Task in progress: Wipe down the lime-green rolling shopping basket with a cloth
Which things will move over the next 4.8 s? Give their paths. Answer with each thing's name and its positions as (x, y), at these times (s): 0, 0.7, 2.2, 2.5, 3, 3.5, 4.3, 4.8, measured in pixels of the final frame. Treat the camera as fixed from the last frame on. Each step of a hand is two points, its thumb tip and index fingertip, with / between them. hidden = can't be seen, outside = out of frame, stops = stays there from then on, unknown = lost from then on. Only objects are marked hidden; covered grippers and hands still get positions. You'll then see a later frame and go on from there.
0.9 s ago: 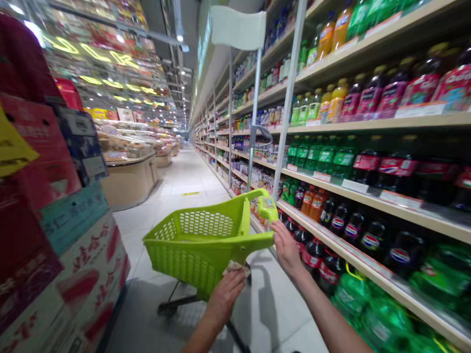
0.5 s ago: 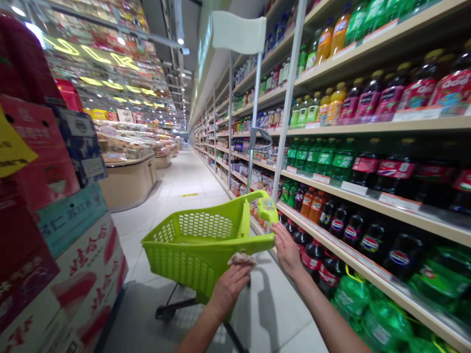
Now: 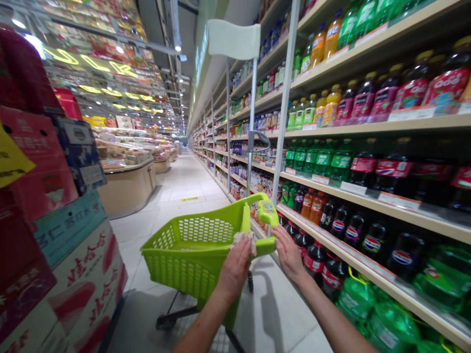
lime-green rolling shopping basket: (208, 252) (211, 249) (214, 252) (213, 252) (215, 255) stops
small whitish patterned cloth: (245, 242) (242, 265) (202, 251) (207, 252) (170, 260) (177, 282) (211, 264) (228, 262)
left hand: (248, 256)/(253, 241) (234, 281)/(245, 269) (192, 267)/(205, 247) (198, 267)/(211, 252) (167, 276)/(179, 255) (169, 298)/(177, 274) (208, 284)/(220, 268) (227, 279)/(238, 265)
right hand: (277, 240)/(270, 231) (278, 239)/(270, 231) (253, 242)/(252, 240) (252, 248)/(247, 241) (256, 250)/(251, 243) (263, 246)/(260, 243) stops

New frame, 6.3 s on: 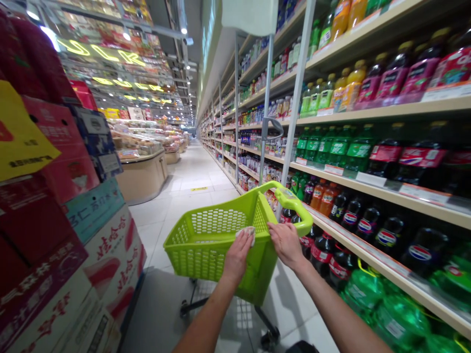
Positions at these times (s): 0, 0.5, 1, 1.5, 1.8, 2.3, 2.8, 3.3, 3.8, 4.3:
small whitish patterned cloth: (247, 234) (243, 232) (229, 236) (164, 250) (188, 269) (200, 257) (231, 258) (235, 273) (238, 276) (235, 280)
left hand: (244, 246)/(254, 233) (243, 246)/(254, 233) (228, 250)/(238, 237) (166, 264)/(171, 246) (186, 285)/(196, 268) (200, 280)/(211, 263) (221, 271)/(227, 257) (214, 279)/(221, 260) (234, 286)/(226, 263) (231, 297)/(233, 269)
right hand: (271, 229)/(265, 224) (257, 232)/(255, 233) (249, 238)/(247, 238) (258, 241)/(255, 237) (259, 240)/(255, 237) (260, 240)/(257, 237) (257, 246)/(252, 240) (243, 267)/(244, 268) (240, 268)/(235, 268) (242, 266)/(244, 259)

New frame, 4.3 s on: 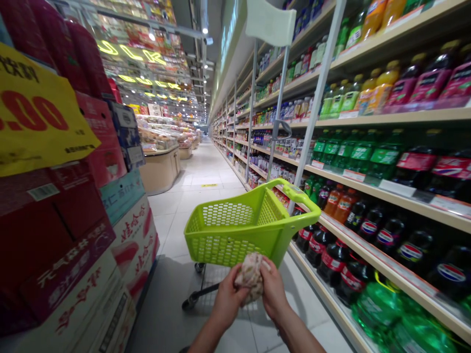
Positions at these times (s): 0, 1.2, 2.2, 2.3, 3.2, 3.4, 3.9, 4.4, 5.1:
lime-green rolling shopping basket: (238, 229) (234, 230) (239, 232) (238, 232) (238, 231) (239, 231) (241, 233) (247, 236) (253, 232)
small whitish patterned cloth: (251, 275) (281, 209) (277, 249) (271, 250) (281, 240) (274, 223) (254, 227) (232, 241) (212, 259)
left hand: (247, 289)/(248, 264) (199, 247)/(204, 229) (225, 251)/(225, 236) (251, 251)/(253, 245) (210, 251)/(217, 231) (212, 254)/(218, 233) (213, 258)/(221, 236) (195, 262)/(204, 241) (189, 255)/(196, 233)
right hand: (258, 262)/(259, 256) (282, 214)/(274, 207) (287, 261)/(280, 247) (283, 259)/(275, 246) (286, 253)/(274, 244) (276, 241)/(268, 230) (257, 246)/(248, 236) (234, 256)/(226, 250) (211, 271)/(204, 267)

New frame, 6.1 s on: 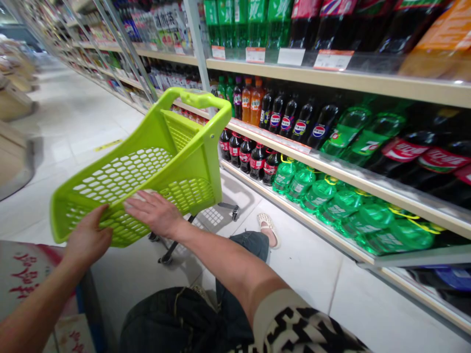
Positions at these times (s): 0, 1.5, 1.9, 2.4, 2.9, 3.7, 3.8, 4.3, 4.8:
lime-green rolling shopping basket: (151, 178) (124, 218) (125, 222) (126, 222) (122, 222) (118, 225) (119, 225) (122, 224) (118, 224)
small whitish patterned cloth: (137, 199) (176, 191) (203, 174) (197, 167) (186, 160) (124, 221) (157, 192) (126, 217) (117, 227)
left hand: (108, 224)/(106, 206) (84, 281)/(94, 237) (83, 286)/(92, 241) (81, 290)/(92, 243) (88, 290)/(96, 243) (91, 293)/(93, 248) (91, 293)/(92, 248) (90, 296)/(96, 247) (85, 296)/(93, 247)
right hand: (140, 215)/(127, 210) (192, 209)/(174, 207) (216, 191)/(200, 184) (214, 170)/(195, 159) (192, 170)/(175, 165) (134, 223)/(119, 221) (160, 201)/(147, 198) (135, 227)/(115, 223) (132, 236)/(104, 236)

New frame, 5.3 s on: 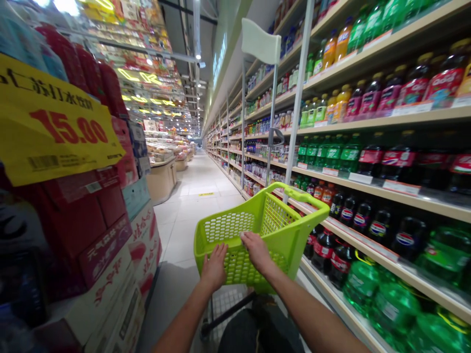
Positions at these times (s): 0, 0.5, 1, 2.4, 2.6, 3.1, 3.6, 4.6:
small whitish patterned cloth: (244, 236) (249, 235) (244, 242) (221, 244) (237, 246) (237, 250) stops
left hand: (217, 272)/(226, 246) (220, 266)/(228, 244) (242, 245)/(244, 243) (222, 245)/(226, 245) (238, 248)/(241, 245) (233, 247)/(237, 249) (237, 255)/(243, 248) (232, 252)/(239, 249)
right hand: (244, 243)/(239, 235) (251, 240)/(244, 233) (255, 253)/(250, 232) (258, 253)/(249, 235) stops

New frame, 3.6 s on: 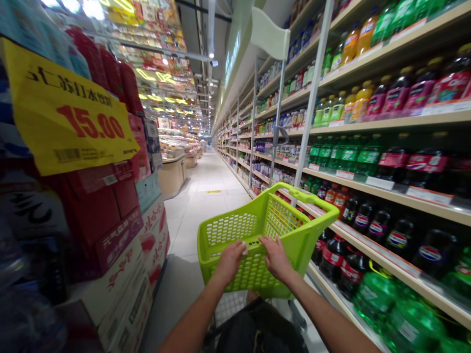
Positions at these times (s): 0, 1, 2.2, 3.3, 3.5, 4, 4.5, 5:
lime-green rolling shopping basket: (256, 239) (252, 238) (257, 239) (247, 221) (248, 222) (244, 221) (244, 222) (244, 216)
small whitish patterned cloth: (244, 250) (241, 249) (224, 262) (240, 249) (238, 242) (219, 234) (236, 238) (247, 239)
left hand: (243, 254)/(249, 248) (238, 252)/(245, 248) (220, 267)/(227, 261) (239, 252)/(241, 250) (238, 250)/(241, 246) (225, 241)/(229, 236) (233, 250)/(239, 243) (244, 247)/(243, 229)
right hand: (270, 258)/(258, 239) (267, 256)/(255, 238) (274, 252)/(263, 238) (256, 237)/(253, 236) (261, 234)/(258, 232) (260, 238)/(259, 229) (263, 239)/(263, 228) (252, 247)/(249, 233)

